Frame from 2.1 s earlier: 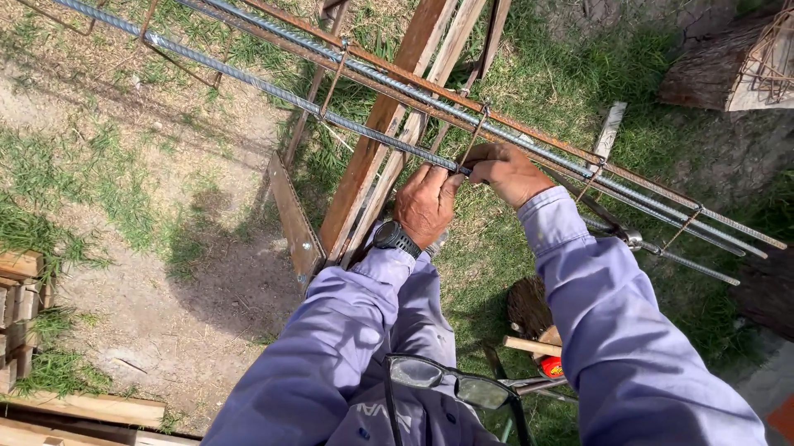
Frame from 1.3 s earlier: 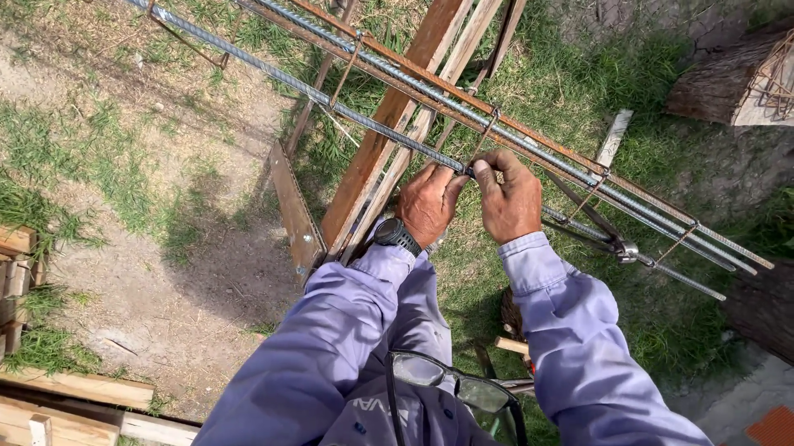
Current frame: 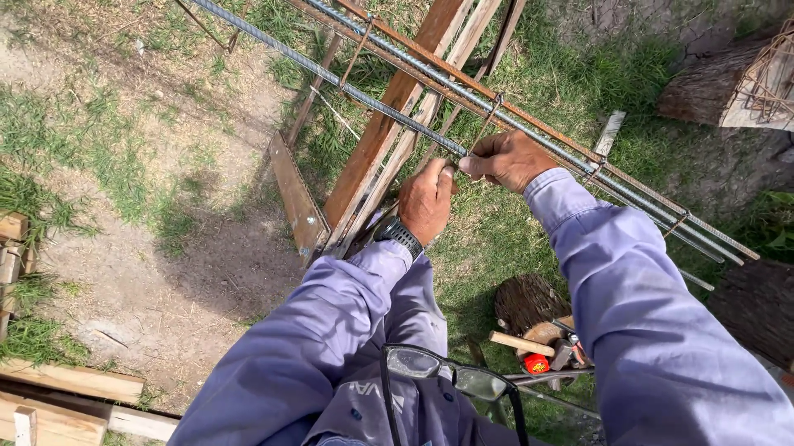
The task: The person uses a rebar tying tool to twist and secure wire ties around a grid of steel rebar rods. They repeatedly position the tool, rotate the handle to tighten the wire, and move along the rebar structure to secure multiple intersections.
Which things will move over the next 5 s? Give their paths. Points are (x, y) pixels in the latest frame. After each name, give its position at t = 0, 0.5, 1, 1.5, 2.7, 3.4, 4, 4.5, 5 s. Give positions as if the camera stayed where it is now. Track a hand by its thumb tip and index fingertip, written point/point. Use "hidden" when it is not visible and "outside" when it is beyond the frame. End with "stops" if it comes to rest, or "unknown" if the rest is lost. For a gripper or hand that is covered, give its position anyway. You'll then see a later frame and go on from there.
long steel tying pincers: hidden hidden hidden (598, 224) (484, 246) (468, 247) (460, 242) (455, 228) (462, 250)
bundle of tie wire: (452, 171) (454, 272) (464, 263) (466, 258) (466, 272) (456, 274) (446, 288) hidden hidden
left hand: (445, 169)/(451, 165) (466, 189)/(469, 189) (472, 191)/(475, 186) (473, 197)/(481, 195) (471, 204)/(473, 213) (466, 210)/(466, 217) (481, 231)/(454, 215) (500, 214)/(467, 223) (489, 213)/(464, 210)
right hand: (461, 166)/(468, 168) (460, 162)/(470, 168) (460, 163)/(467, 164) (580, 251)/(618, 221) (471, 291)/(466, 271) (452, 276)/(442, 282) (441, 268)/(436, 281) (445, 297)/(450, 272) (455, 315)/(457, 270)

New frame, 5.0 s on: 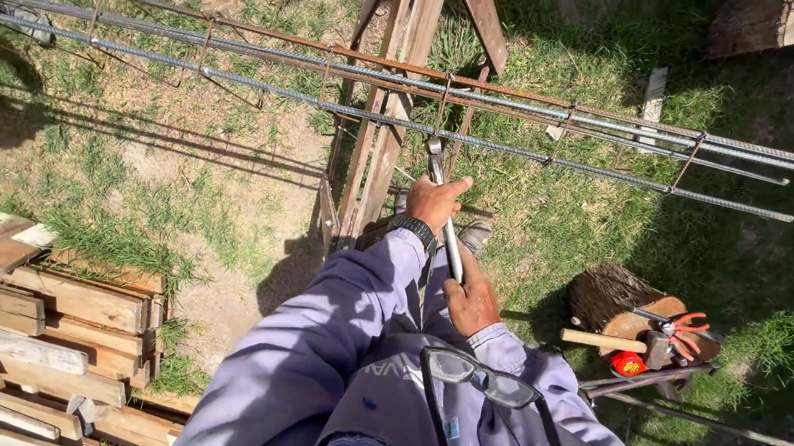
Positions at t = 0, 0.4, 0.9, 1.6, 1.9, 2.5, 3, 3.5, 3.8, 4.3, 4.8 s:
long steel tying pincers: (445, 217) (433, 207) (425, 216) (433, 202) (430, 220) (434, 206) (417, 213) (431, 218) (447, 212) (455, 273) outside
left hand: (465, 180)/(447, 184) (465, 180)/(454, 186) (456, 167)/(441, 195) (478, 193)/(444, 198) (461, 187)/(448, 204) (461, 213)/(435, 206) (437, 207)/(420, 219) (459, 196)/(444, 215) (473, 201)/(465, 215) (455, 272)/(447, 269) (380, 336)/(360, 345)
right hand: (447, 277)/(449, 238) (425, 276)/(438, 231) (394, 270)/(415, 248) (426, 270)/(438, 258) (421, 281)/(432, 272) (418, 264)/(420, 271) (390, 277)/(395, 279) (416, 280)/(431, 274) (454, 282)/(471, 271) (458, 317)/(464, 329) outside

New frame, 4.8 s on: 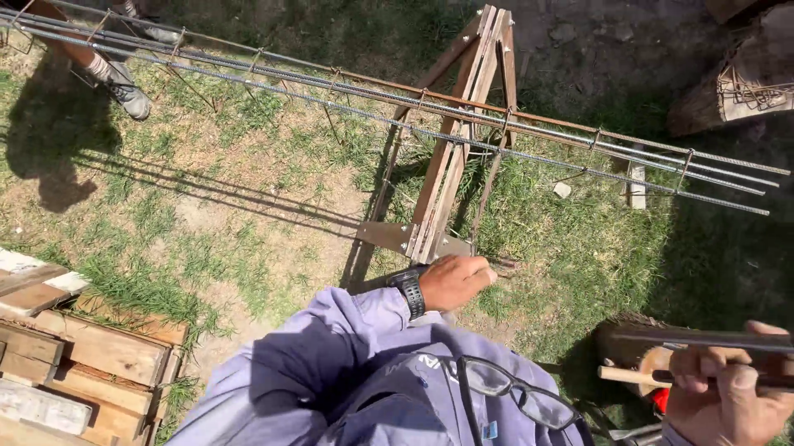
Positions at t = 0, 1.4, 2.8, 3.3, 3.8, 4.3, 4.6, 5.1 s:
long steel tying pincers: (707, 353) (428, 377) (375, 319) (332, 273) (273, 245) (224, 256) (231, 204) (283, 154)
bundle of tie wire: hidden (322, 404) (140, 312) (44, 186) (43, 79) (118, 52) (131, 59) (146, 65)
left hand: (494, 274)/(474, 287) (326, 408)/(317, 412) (145, 320)/(163, 343) (53, 187)/(76, 196) (45, 70)/(66, 82) (118, 50)/(125, 52) (135, 58)/(138, 65) (146, 65)/(141, 80)
right hand: (732, 359)/(742, 363) (415, 352)/(412, 353) (354, 327)/(379, 339) (316, 270)/(331, 272) (256, 233)/(279, 241) (216, 232)/(235, 248) (227, 170)/(242, 197) (282, 126)/(290, 150)

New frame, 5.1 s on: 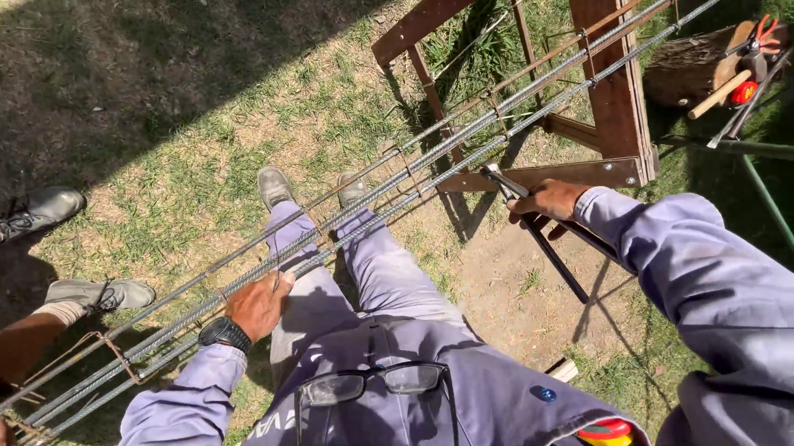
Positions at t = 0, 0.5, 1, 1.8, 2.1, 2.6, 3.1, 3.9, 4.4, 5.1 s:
long steel tying pincers: (546, 223) (545, 211) (547, 204) (559, 189) (553, 203) (534, 196) (642, 204) (616, 78) hidden hidden
left hand: (289, 276)/(284, 290) (295, 274)/(284, 293) (293, 259)/(285, 274) (306, 293)/(306, 300) (290, 287)/(282, 289) (292, 286)/(283, 297) (283, 282)/(270, 282) (281, 284)/(268, 275) (302, 264)/(292, 271) (261, 289)/(244, 308)
right hand: (512, 202)/(520, 210) (517, 174)/(528, 181) (514, 188)/(532, 181) (539, 193)/(546, 199) (557, 214)/(554, 213) (554, 222)/(562, 230) (641, 193)/(632, 187) (621, 71)/(640, 61) (326, 222)/(321, 212) (172, 401)/(158, 379)

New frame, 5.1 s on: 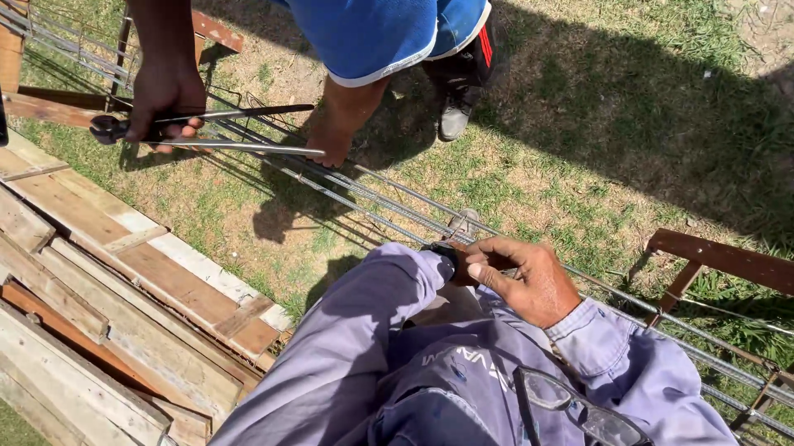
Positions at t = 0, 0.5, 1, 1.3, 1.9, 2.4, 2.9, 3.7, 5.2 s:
long dark steel pincers: (192, 130) (288, 190) (413, 218) (599, 331) (712, 381) outside outside (653, 385) (636, 381)
left hand: (444, 258)/(424, 254) (403, 259)/(386, 257) (487, 288)/(472, 282) (483, 288)/(468, 282) (484, 289)/(460, 285) (493, 287)/(466, 287) (491, 287)/(470, 287) (470, 299)/(453, 293) (490, 280)/(471, 277)
right hand: (469, 266)/(468, 248) (348, 244)/(352, 158) (442, 268)/(436, 239) (580, 394)/(573, 384) (673, 400)/(664, 403) outside (674, 438)/outside (608, 440)/(613, 444) (567, 425)/(572, 429)

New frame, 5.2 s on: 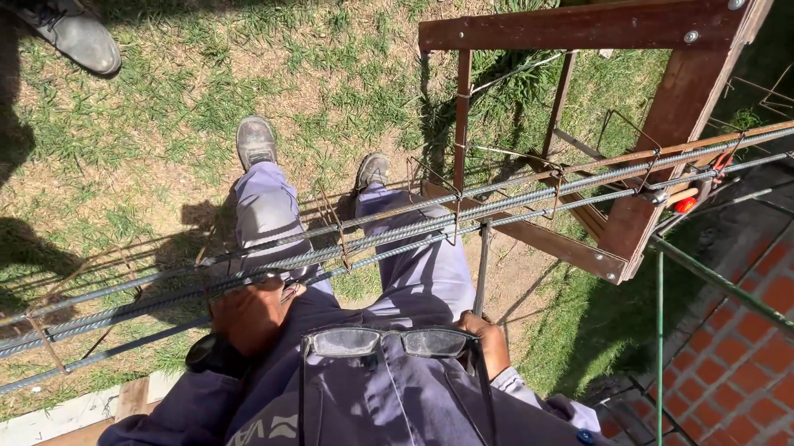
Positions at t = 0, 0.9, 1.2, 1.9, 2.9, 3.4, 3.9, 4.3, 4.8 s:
long dark steel pincers: (481, 275) (524, 324) (550, 320) (507, 266) outside outside outside outside hidden
bundle of tie wire: (289, 292) (289, 299) (290, 298) (272, 286) (255, 436) (297, 424) (345, 412) (387, 400) (535, 387)
left hand: (299, 289)/(279, 293) (312, 303)/(289, 310) (311, 295)/(287, 311) (276, 294)/(265, 275) (269, 415)/(252, 412) unknown
right hand: (455, 333)/(460, 339) (502, 355)/(505, 353) (529, 352)/(534, 345) (502, 301)/(510, 306) outside outside outside (400, 419)/(398, 394) (576, 393)/(568, 389)

